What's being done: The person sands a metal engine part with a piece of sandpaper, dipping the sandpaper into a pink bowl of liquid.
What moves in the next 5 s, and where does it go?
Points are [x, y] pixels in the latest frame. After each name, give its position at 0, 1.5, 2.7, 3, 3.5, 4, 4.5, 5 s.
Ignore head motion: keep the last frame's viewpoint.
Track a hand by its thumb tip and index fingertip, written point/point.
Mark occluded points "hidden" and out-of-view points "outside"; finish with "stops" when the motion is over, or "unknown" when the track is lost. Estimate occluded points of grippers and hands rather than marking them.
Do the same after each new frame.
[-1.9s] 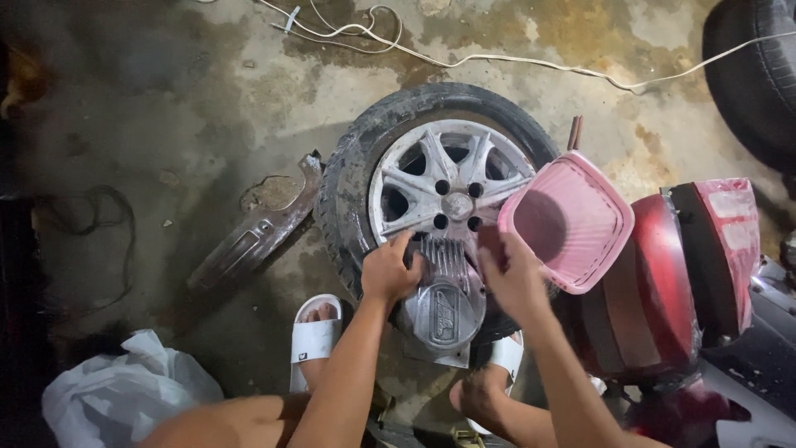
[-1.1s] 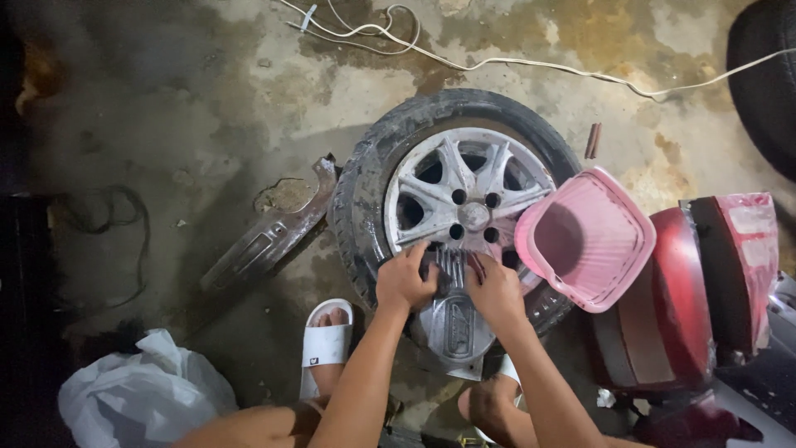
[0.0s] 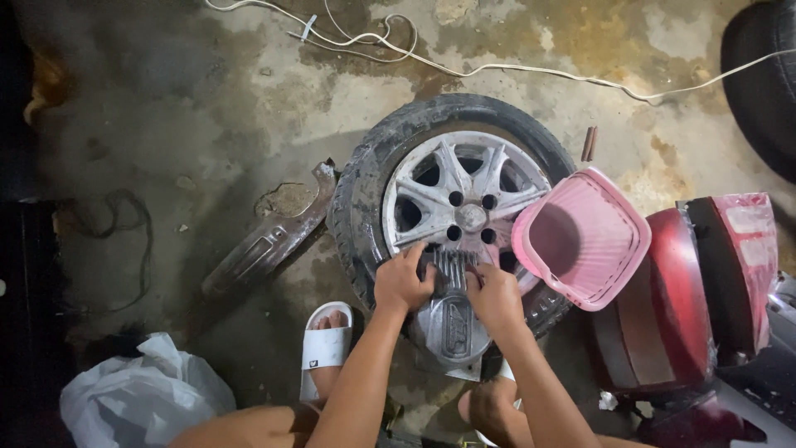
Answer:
dark red sandpaper piece: [475, 274] [477, 278] [482, 274] [484, 281] [479, 271] [452, 243] [572, 226] [563, 236]
left hand: [431, 267]/[425, 244] [430, 265]/[424, 244] [436, 271]/[426, 264] [438, 271]/[425, 272] [439, 269]/[429, 240] [440, 271]/[429, 250] stops
right hand: [469, 277]/[474, 278] [470, 280]/[473, 273] [477, 276]/[481, 272] [480, 279]/[486, 276] [474, 269]/[476, 269] [445, 239]/[446, 235] [562, 223]/[573, 208] [553, 243]/[559, 231]

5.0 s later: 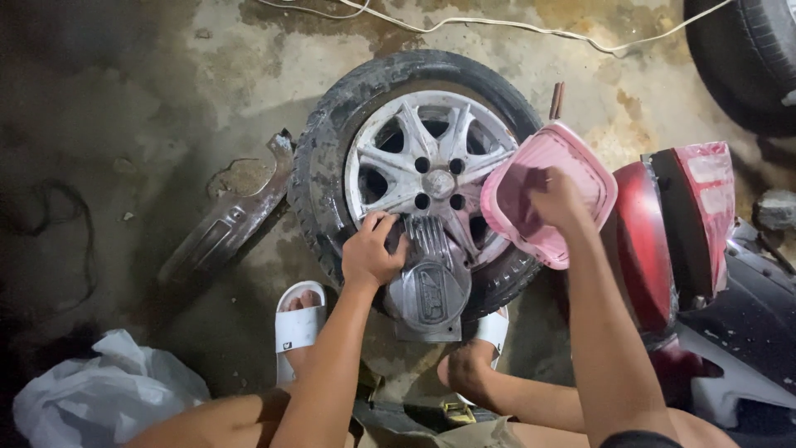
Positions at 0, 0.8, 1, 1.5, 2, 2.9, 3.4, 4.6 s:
dark red sandpaper piece: [532, 197] [445, 233] [444, 229] [441, 223] [443, 219] [440, 215] [440, 221] [447, 220]
right hand: [523, 204]/[529, 191] [439, 237]/[442, 226] [437, 231]/[441, 217] [438, 231]/[441, 218] [437, 227]/[446, 222] [432, 219]/[438, 209] [435, 221]/[436, 213] [441, 218]/[448, 210]

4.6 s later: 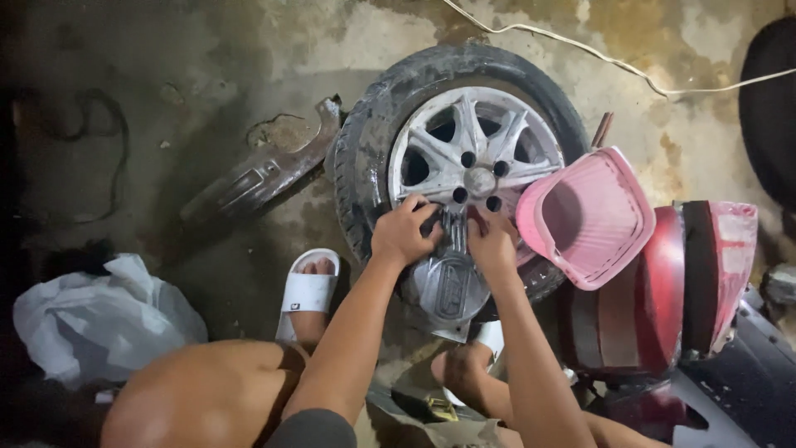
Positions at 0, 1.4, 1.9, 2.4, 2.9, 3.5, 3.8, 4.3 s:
dark red sandpaper piece: [476, 220] [467, 228] [464, 213] [586, 171] [556, 217] [603, 224] [539, 237] [494, 251]
right hand: [471, 217]/[479, 211] [465, 223]/[468, 222] [460, 212]/[466, 208] [585, 170]/[578, 169] [551, 232]/[557, 221] [588, 232]/[606, 191] [529, 253]/[548, 214] [494, 271]/[485, 249]

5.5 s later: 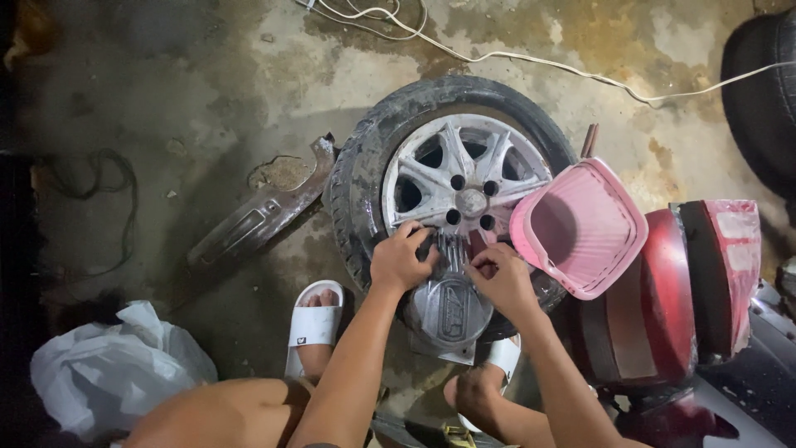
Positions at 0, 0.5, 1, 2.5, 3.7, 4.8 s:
dark red sandpaper piece: [481, 251] [480, 254] [479, 254] [470, 247] [472, 259] [467, 243]
right hand: [471, 269]/[473, 263] [477, 264]/[477, 244] [476, 271]/[470, 242] [462, 253]/[468, 248] [460, 261]/[466, 258] [456, 236]/[464, 230]

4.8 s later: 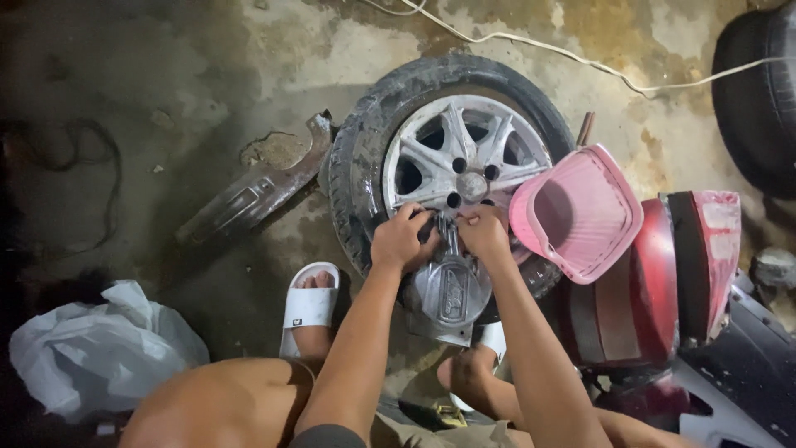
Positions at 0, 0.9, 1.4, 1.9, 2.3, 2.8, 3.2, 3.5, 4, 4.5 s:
dark red sandpaper piece: [465, 228] [471, 252] [467, 228] [465, 236] [484, 225] [550, 206] [563, 206] [581, 204] [475, 247] [472, 241]
right hand: [456, 221]/[463, 215] [465, 246]/[472, 242] [464, 222]/[469, 217] [458, 227]/[463, 226] [470, 232]/[471, 224] [548, 208]/[551, 198] [555, 195]/[553, 188] [561, 180]/[559, 193] [464, 244]/[467, 237] [461, 239]/[466, 236]

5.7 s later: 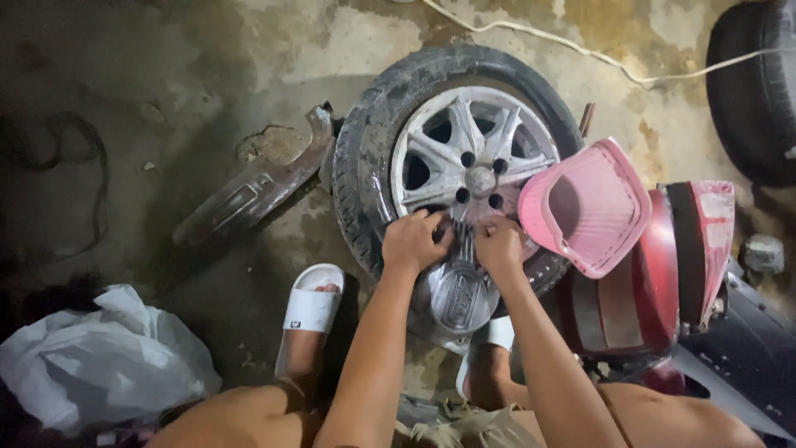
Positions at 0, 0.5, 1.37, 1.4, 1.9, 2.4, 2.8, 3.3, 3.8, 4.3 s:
dark red sandpaper piece: [484, 233] [483, 240] [477, 270] [478, 272] [483, 245] [481, 240] [494, 255] [583, 212] [558, 199] [560, 203]
right hand: [483, 225]/[483, 223] [480, 224]/[483, 223] [480, 251]/[481, 247] [479, 255]/[482, 249] [481, 227]/[483, 222] [478, 233]/[480, 227] [488, 236]/[490, 231] [578, 187]/[584, 188] [537, 212]/[554, 199] [545, 203]/[559, 187]

